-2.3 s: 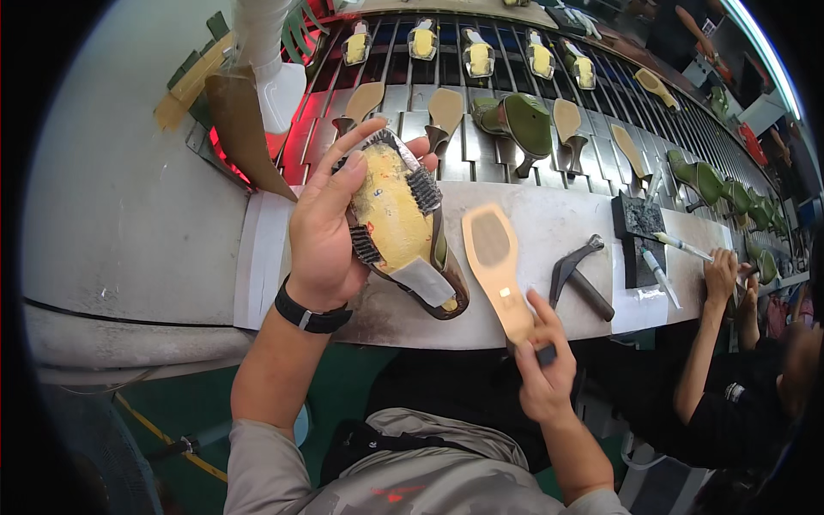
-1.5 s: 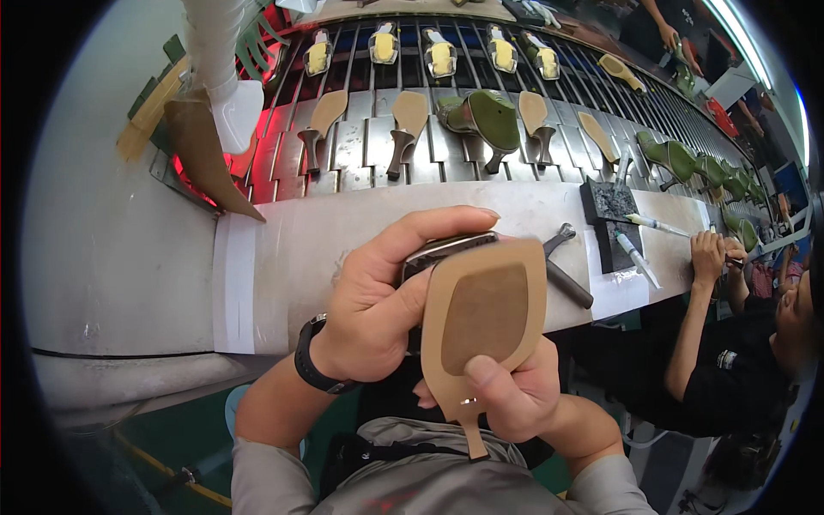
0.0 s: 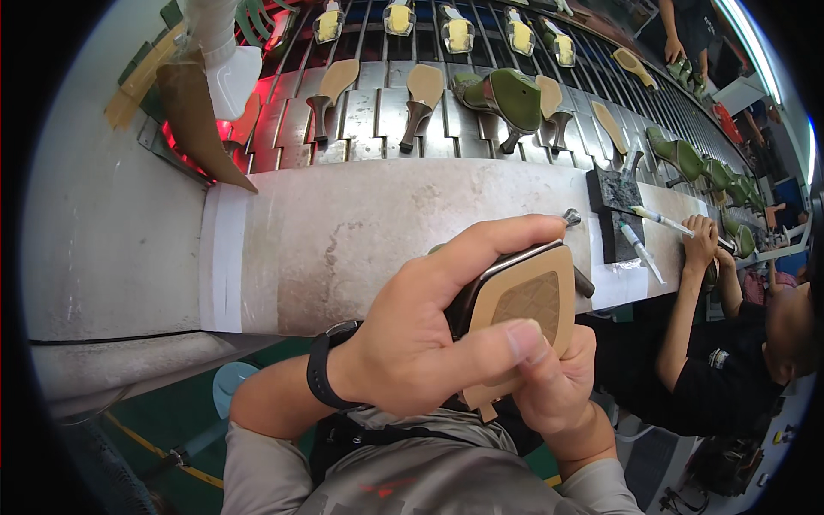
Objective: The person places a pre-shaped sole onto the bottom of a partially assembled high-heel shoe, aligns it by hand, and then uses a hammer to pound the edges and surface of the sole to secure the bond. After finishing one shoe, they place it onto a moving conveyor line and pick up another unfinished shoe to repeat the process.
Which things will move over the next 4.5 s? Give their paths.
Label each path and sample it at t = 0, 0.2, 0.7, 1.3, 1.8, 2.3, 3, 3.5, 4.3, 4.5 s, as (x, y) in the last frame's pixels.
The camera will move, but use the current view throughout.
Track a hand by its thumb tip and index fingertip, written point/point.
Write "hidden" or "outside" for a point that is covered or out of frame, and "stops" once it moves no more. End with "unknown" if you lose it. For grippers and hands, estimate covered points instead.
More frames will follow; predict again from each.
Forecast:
green high-heel shoe with glitter strap: (474, 290) (466, 343) (474, 269) (464, 239) (373, 288) (358, 268) (408, 230) (407, 224) (408, 240) (391, 272)
tan sole with metallic heel: (518, 322) (526, 322) (541, 271) (517, 262) (388, 353) (321, 321) (394, 287) (410, 284) (445, 267) (427, 285)
left hand: (524, 330)/(540, 221) (508, 226)/(546, 209) (508, 164)/(545, 143) (486, 244)/(516, 146) (349, 285)/(396, 241) (297, 280)/(273, 254) (377, 284)/(378, 256) (390, 286)/(398, 253) (465, 181)/(460, 159) (429, 209)/(442, 184)
right hand: (528, 333)/(485, 324) (536, 320)/(493, 301) (567, 227)/(512, 239) (535, 243)/(496, 250) (416, 365)/(429, 375) (363, 339)/(383, 332) (423, 284)/(435, 274) (446, 274)/(448, 264) (530, 216)/(519, 167) (476, 279)/(477, 186)

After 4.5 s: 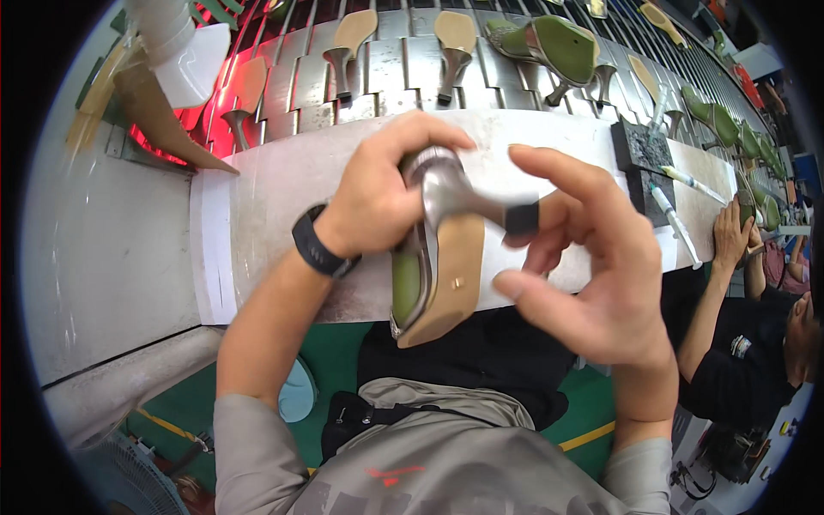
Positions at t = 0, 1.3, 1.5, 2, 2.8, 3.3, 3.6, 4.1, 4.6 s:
green high-heel shoe with glitter strap: (415, 251) (397, 251) (407, 251) (411, 248) (410, 251) (411, 226) (384, 228) (385, 224) (425, 203)
tan sole with metallic heel: (456, 264) (437, 247) (448, 246) (452, 241) (450, 242) (457, 234) (430, 233) (402, 265) (444, 234)
left hand: (453, 176)/(466, 145) (435, 109)/(446, 131) (443, 111)/(451, 123) (450, 115)/(459, 120) (449, 205)/(452, 120) (393, 147)/(387, 111) (401, 263)/(374, 194) (414, 280)/(393, 223) (413, 275)/(420, 194)
right hand: (516, 267)/(518, 159) (432, 178)/(427, 144) (440, 182)/(448, 141) (436, 195)/(456, 187) (446, 190)/(445, 194) (417, 189)/(446, 171) (424, 235)/(429, 188) (409, 260)/(414, 219) (448, 233)/(445, 172)

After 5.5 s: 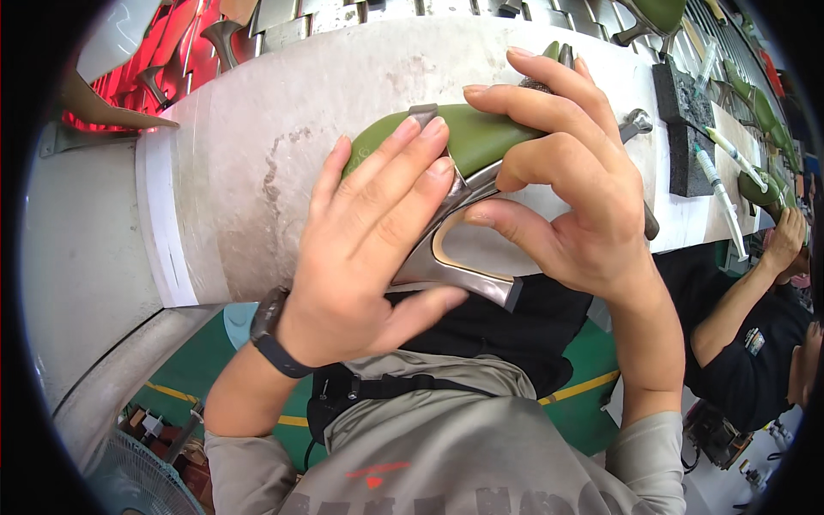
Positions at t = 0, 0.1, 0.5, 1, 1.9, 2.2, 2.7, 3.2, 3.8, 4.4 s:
green high-heel shoe with glitter strap: (457, 144) (456, 161) (462, 162) (478, 147) (514, 145) (519, 144) (515, 152) (509, 149) (474, 156) (478, 153)
tan sole with metallic heel: (457, 221) (460, 225) (479, 207) (492, 195) (541, 172) (543, 165) (538, 178) (526, 185) (494, 208) (487, 206)
dark cobbler's hammer: (639, 161) (639, 161) (639, 161) (639, 161) (675, 162) (673, 159) (674, 179) (527, 315) (506, 331) (472, 340)
left hand: (435, 255)/(450, 151) (440, 247)/(440, 150) (447, 211)/(436, 167) (456, 204)/(437, 149) (497, 190)/(526, 41) (497, 196)/(526, 44) (498, 195)/(526, 47) (488, 197)/(520, 51) (468, 177)/(471, 101) (460, 169)/(468, 101)
right hand: (480, 210)/(517, 174) (485, 211)/(522, 185) (501, 199)/(517, 191) (548, 164)/(559, 93) (645, 158)/(609, 130) (637, 148)/(609, 118) (624, 182)/(608, 135) (486, 288)/(521, 238) (459, 319)/(475, 266) (451, 298)/(467, 273)

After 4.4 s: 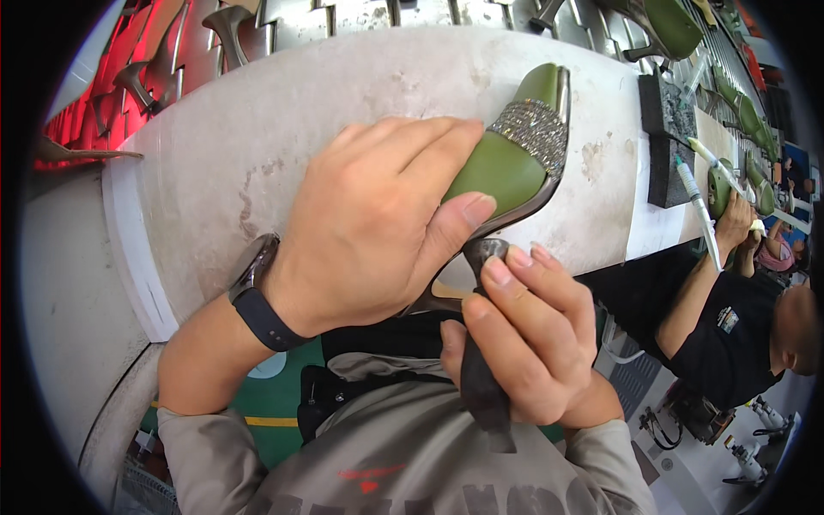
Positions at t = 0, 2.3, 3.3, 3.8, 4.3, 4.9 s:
green high-heel shoe with glitter strap: (487, 180) (395, 260) (388, 244) (392, 248) (405, 253) (407, 249)
tan sole with metallic heel: (496, 232) (460, 251) (447, 236) (450, 233) (478, 263) (468, 251)
dark cobbler's hammer: (484, 354) (510, 441) (579, 385) (599, 307) (574, 236) (582, 207)
left hand: (470, 196)/(476, 125) (481, 321)/(457, 321) (452, 337)/(462, 338) (459, 328)/(470, 339) (473, 341)/(480, 349) (469, 333)/(479, 341)
right hand: (461, 315)/(479, 295) (473, 444)/(493, 425) (529, 397)/(539, 353) (567, 321)/(552, 286) (508, 236)/(498, 200) (612, 131)/(564, 151)

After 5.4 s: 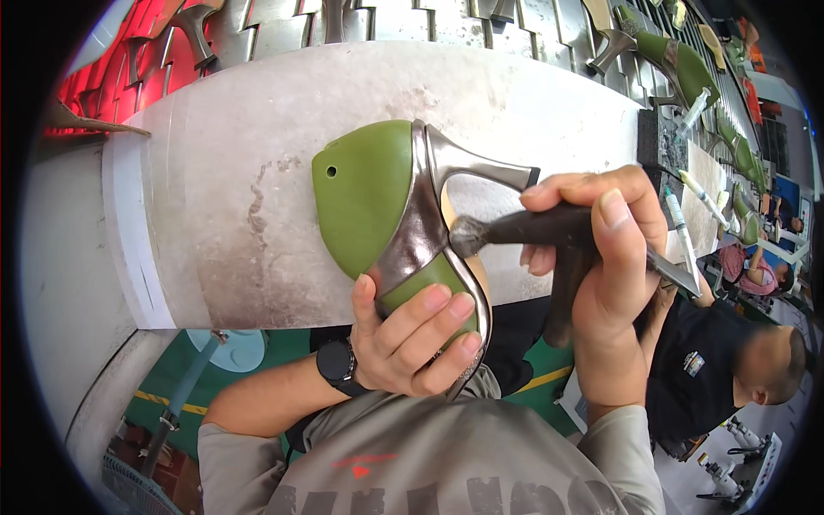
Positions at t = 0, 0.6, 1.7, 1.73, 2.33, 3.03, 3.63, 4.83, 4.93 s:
green high-heel shoe with glitter strap: (409, 245) (305, 261) (418, 403) (418, 405) (434, 393) outside outside stops
tan sole with metallic heel: (466, 255) (348, 317) (378, 323) (378, 324) hidden hidden hidden hidden hidden
dark cobbler's hammer: (566, 232) (581, 174) (596, 193) stops
tan sole with metallic heel: hidden hidden hidden hidden hidden (760, 151) (688, 64) hidden hidden
left hand: (460, 329)/(471, 333) (283, 405)/(222, 234) (377, 421)/(404, 326) (378, 423)/(399, 333) (405, 398)/(419, 257) (417, 286)/(405, 293) (428, 248)/(429, 239) (449, 218)/(442, 197) (463, 239)/(459, 171)
right hand: (606, 189)/(568, 192) (590, 208)/(598, 176) (424, 406)/(476, 399) (423, 406)/(476, 399) (449, 429)/(495, 379) outside (679, 78)/(679, 70) unknown

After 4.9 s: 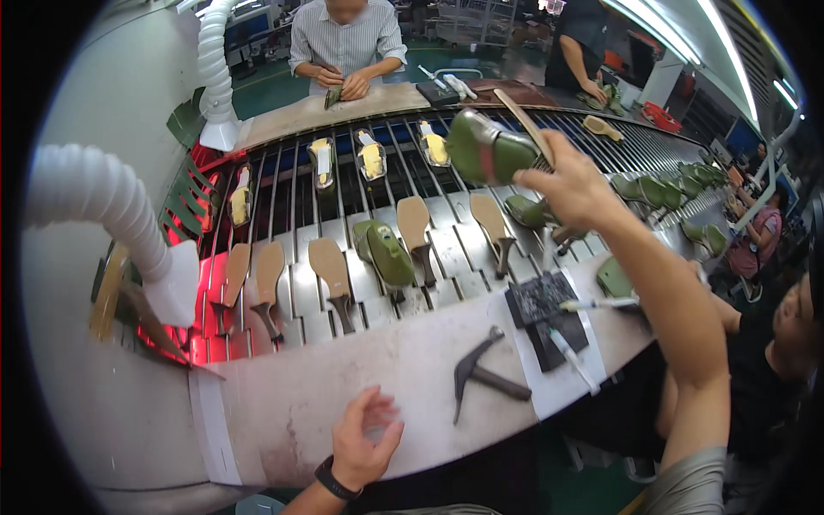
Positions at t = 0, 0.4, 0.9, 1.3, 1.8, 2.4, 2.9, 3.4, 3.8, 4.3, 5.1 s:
green high-heel shoe with yellow underside: (489, 149) (352, 479) (308, 366) (314, 376) (319, 382) (312, 390) (337, 400) (345, 418) (348, 425) (334, 429) (329, 468)
tan sole with metallic heel: (530, 131) (395, 467) (400, 362) (400, 362) (400, 362) (442, 440) (449, 434) (451, 435) (449, 436) (440, 438) (391, 507)
left hand: (402, 423)/(384, 391) (354, 467)/(339, 457) (279, 363)/(295, 330) (264, 353)/(297, 326) (278, 366)/(311, 340) (265, 381)/(301, 355) (291, 383)/(321, 348) (318, 417)/(330, 375) (310, 394)/(317, 357) (263, 377)/(301, 357) (334, 465)/(331, 423)
right hand: (526, 174)/(542, 145) (391, 449)/(369, 456) (428, 327)/(438, 313) (395, 391)/(397, 411) (402, 402)/(412, 411) (480, 486)/(475, 458) (456, 475)/(450, 458) (467, 476)/(472, 463) (462, 473)/(464, 454) (440, 479)/(434, 467) outside/(383, 507)

